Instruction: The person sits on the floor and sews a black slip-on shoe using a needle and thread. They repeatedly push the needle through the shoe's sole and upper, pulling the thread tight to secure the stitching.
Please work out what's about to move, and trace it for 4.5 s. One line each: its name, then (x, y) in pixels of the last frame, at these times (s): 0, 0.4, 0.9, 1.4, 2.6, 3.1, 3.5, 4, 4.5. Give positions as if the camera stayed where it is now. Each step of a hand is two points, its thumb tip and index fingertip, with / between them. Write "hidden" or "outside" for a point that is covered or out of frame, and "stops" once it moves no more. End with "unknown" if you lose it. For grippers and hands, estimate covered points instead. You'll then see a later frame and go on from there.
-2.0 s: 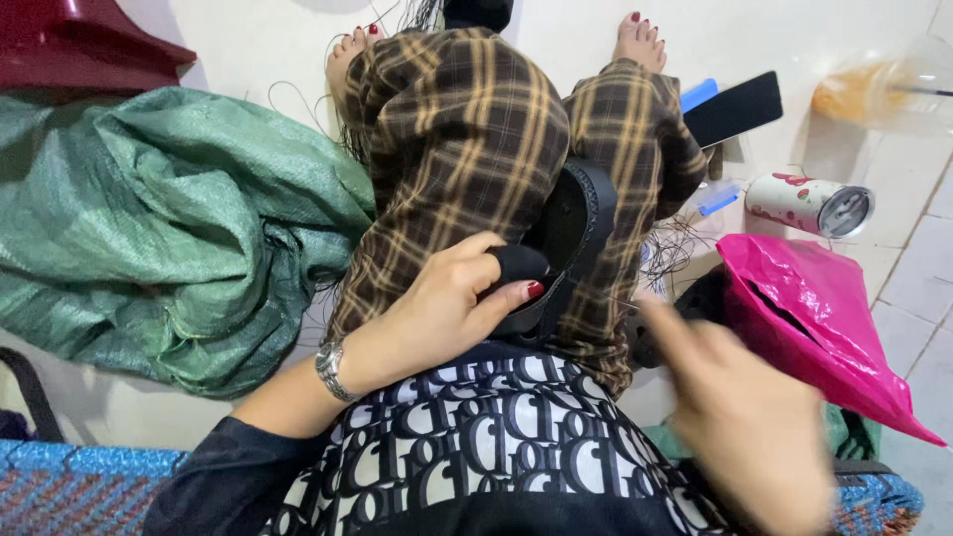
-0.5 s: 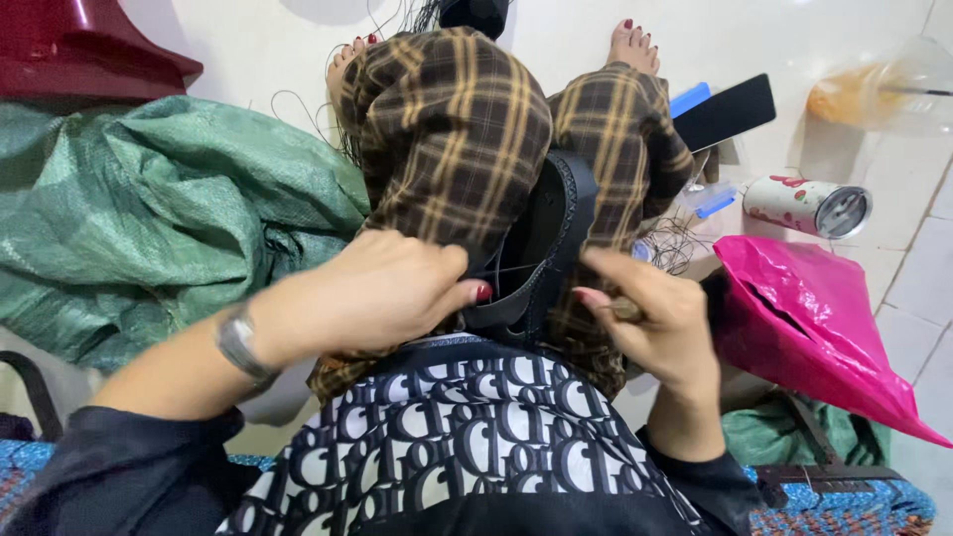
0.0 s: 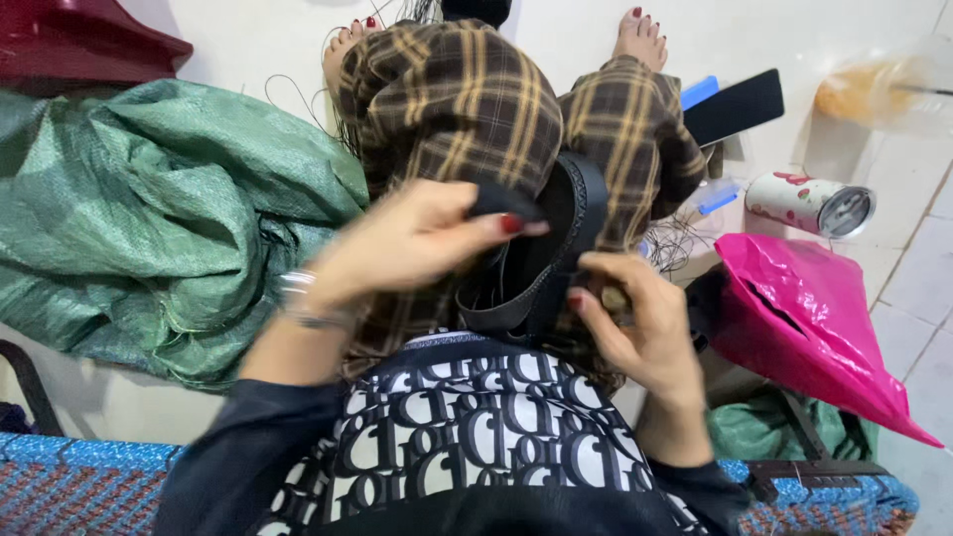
black slip-on sandal: (542, 250) (557, 243) (559, 238) (555, 250) (554, 245) (543, 249) (543, 249) (555, 249) (537, 260)
wooden-handled sewing awl: (610, 298) (623, 283) (597, 278) (587, 277) (661, 319) (653, 302) (648, 291) (642, 279) (611, 237)
black stitching thread: (503, 268) (509, 269) (517, 271) (526, 274) (590, 301) (501, 277) (502, 269) (506, 274) (510, 280)
left hand: (499, 213)/(499, 227) (557, 329)/(502, 294) (548, 299)/(513, 287) (510, 324)/(505, 307) (536, 311)/(504, 252) (427, 241)/(422, 260) (426, 231)/(427, 200) (562, 274)/(549, 299) (492, 222)/(453, 251)
right hand: (584, 295)/(576, 281) (625, 305)/(579, 264) (602, 314)/(565, 264) (589, 291)/(598, 290) (634, 344)/(630, 343) (737, 271)/(721, 282) unknown

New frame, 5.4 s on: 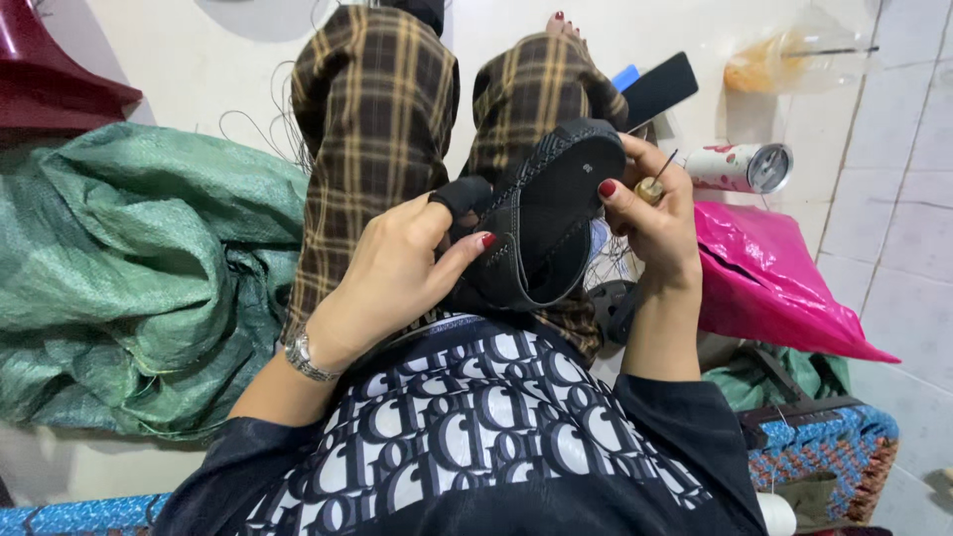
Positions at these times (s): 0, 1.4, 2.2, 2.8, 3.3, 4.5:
black slip-on sandal: (539, 211) (493, 206) (494, 208) (487, 204) (496, 191) (502, 188)
wooden-handled sewing awl: (651, 186) (572, 220) (574, 226) (542, 211) (528, 214) (594, 250)
black stitching thread: hidden (463, 231) (465, 215) (461, 212) (474, 186) (524, 234)
left hand: (491, 243)/(469, 231) (131, 104)/(72, 90) (525, 182)/(477, 155) (526, 163)/(475, 149) (458, 243)/(442, 236) (497, 231)/(489, 180)
right hand: (605, 187)/(610, 143) (579, 244)/(529, 206) (580, 264)/(532, 214) (534, 241)/(514, 205) (550, 238)/(539, 211) (543, 271)/(546, 260)

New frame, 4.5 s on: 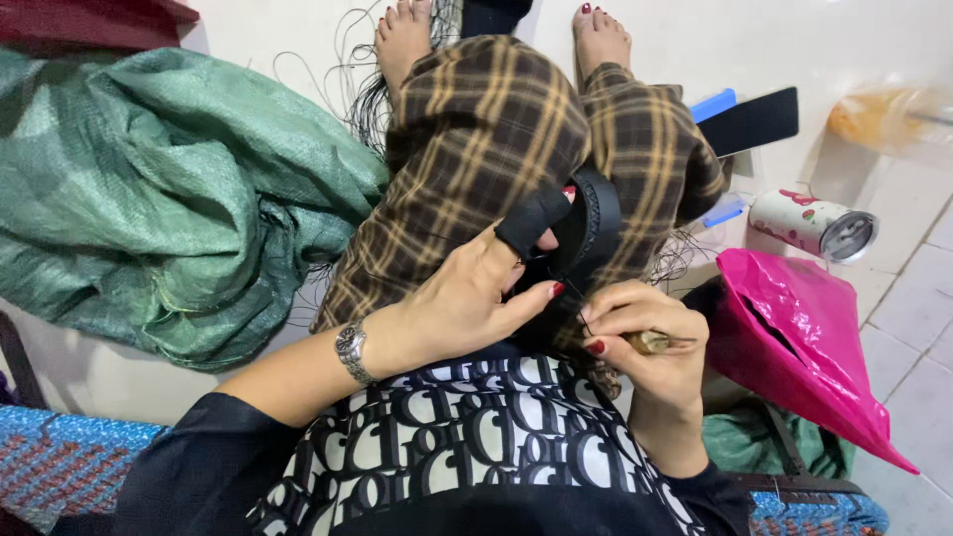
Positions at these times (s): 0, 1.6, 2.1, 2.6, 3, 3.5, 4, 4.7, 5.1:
black slip-on sandal: (566, 253) (537, 306) (539, 289) (553, 262) (550, 260) (556, 267) (548, 264) stops
wooden-handled sewing awl: (649, 342) hidden (627, 303) (631, 286) (630, 288) (631, 316) (657, 325) (661, 269) (665, 268)
black stitching thread: (576, 305) hidden (512, 285) hidden hidden hidden (498, 287) (520, 264) (521, 261)
left hand: (548, 295)/(553, 239) (474, 232)/(470, 195) (528, 280)/(489, 264) (581, 214)/(590, 245) (587, 235)/(595, 253) (579, 275)/(583, 288) outside (335, 176)/(314, 169) (506, 232)/(472, 150)
right hand: (587, 346)/(593, 338) (931, 323)/outside (591, 287)/(601, 296) (595, 268)/(598, 285) (594, 271)/(597, 287) (592, 313)/(587, 294) (612, 329)/(596, 301) (622, 254)/(625, 243) (622, 257)/(628, 246)

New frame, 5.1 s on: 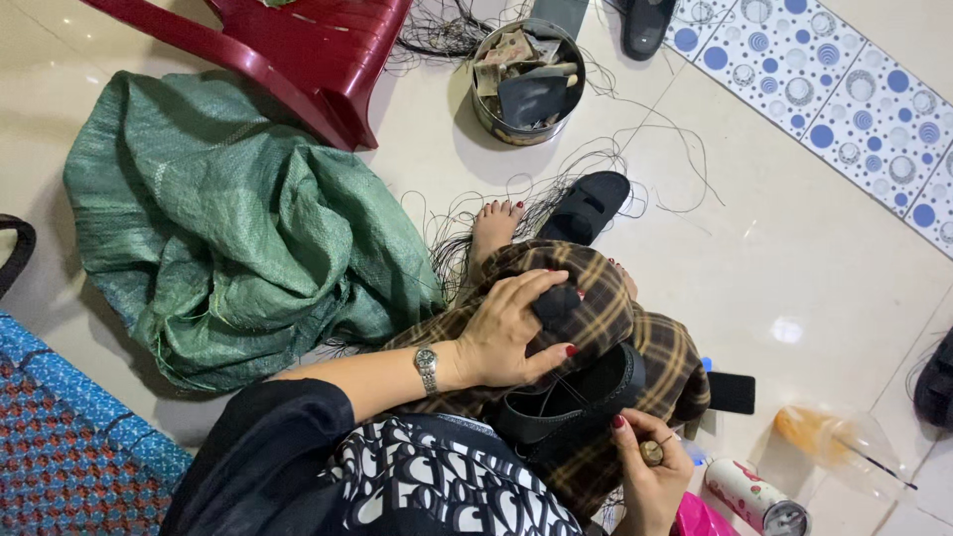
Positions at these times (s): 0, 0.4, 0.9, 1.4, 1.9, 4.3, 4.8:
left hand: (568, 357)/(572, 297) (567, 354)/(565, 291) (566, 354)/(567, 291) (567, 353)/(567, 292) (568, 353)/(568, 291) outside unknown

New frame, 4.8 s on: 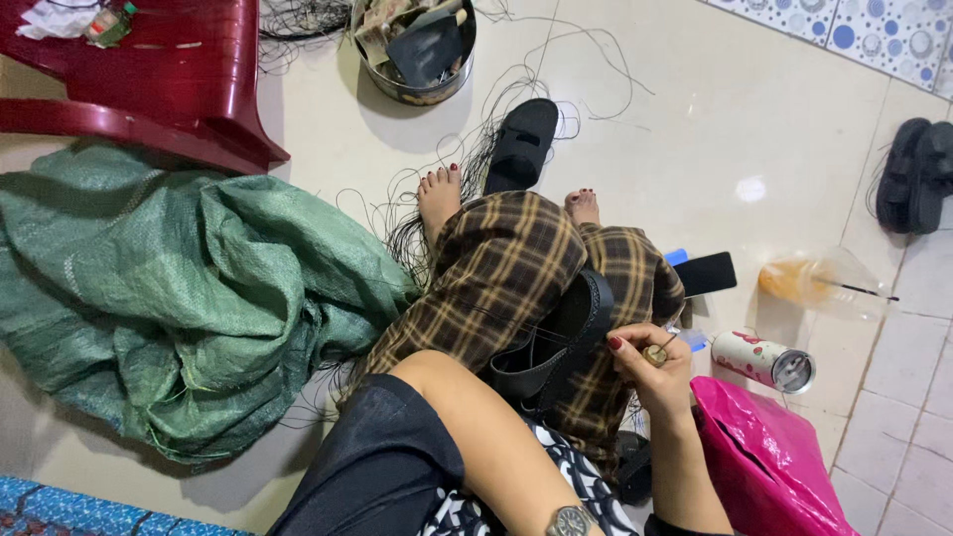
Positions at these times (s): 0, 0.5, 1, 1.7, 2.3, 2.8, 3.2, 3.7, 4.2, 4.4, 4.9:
wooden-handled sewing awl: (655, 354) (657, 357) (653, 358) (656, 343) (660, 351) (658, 360) (654, 357) (649, 359) (650, 359) (647, 363) (639, 344)
black stitching thread: (536, 339) (537, 341) hidden hidden (536, 353) (534, 359) (530, 354) (536, 344) (540, 342) (538, 345) hidden
right hand: (614, 347)/(616, 342) (618, 349)/(618, 346) (617, 349)/(617, 343) (621, 336)/(617, 332) (624, 345)/(620, 343) (623, 352)/(620, 349) (618, 351)/(616, 348) (607, 347)/(607, 342) (608, 344)/(612, 335) (608, 347)/(611, 340) (606, 334)/(618, 303)

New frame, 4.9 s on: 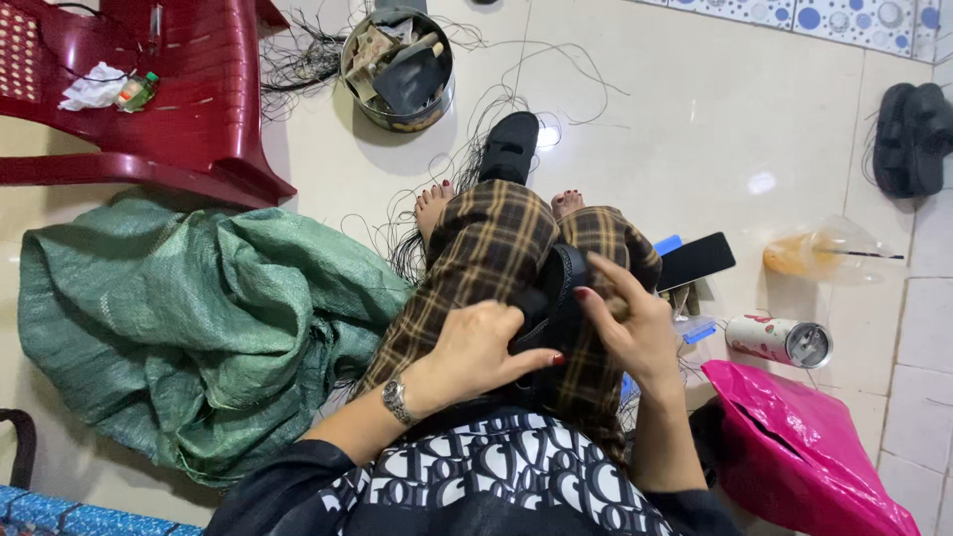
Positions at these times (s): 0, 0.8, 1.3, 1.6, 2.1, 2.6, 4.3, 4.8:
black slip-on sandal: (545, 320) (531, 336) (528, 328) (527, 332) (537, 333) (541, 329) (542, 326) (543, 311)
wooden-handled sewing awl: (616, 308) (573, 293) (576, 302) (579, 304) (589, 308) (595, 313) (598, 314) (681, 283)
left hand: (553, 364)/(507, 342) (512, 363)/(476, 359) (505, 367)/(463, 359) (505, 362)/(463, 359) (514, 361)/(489, 354) (514, 362)/(501, 352) (515, 361)/(507, 349) (512, 357)/(504, 345)
right hand: (585, 303)/(592, 272) (547, 289)/(559, 252) (546, 299)/(558, 255) (550, 298)/(561, 257) (561, 300)/(574, 256) (565, 303)/(578, 259) (570, 310)/(579, 261) unknown

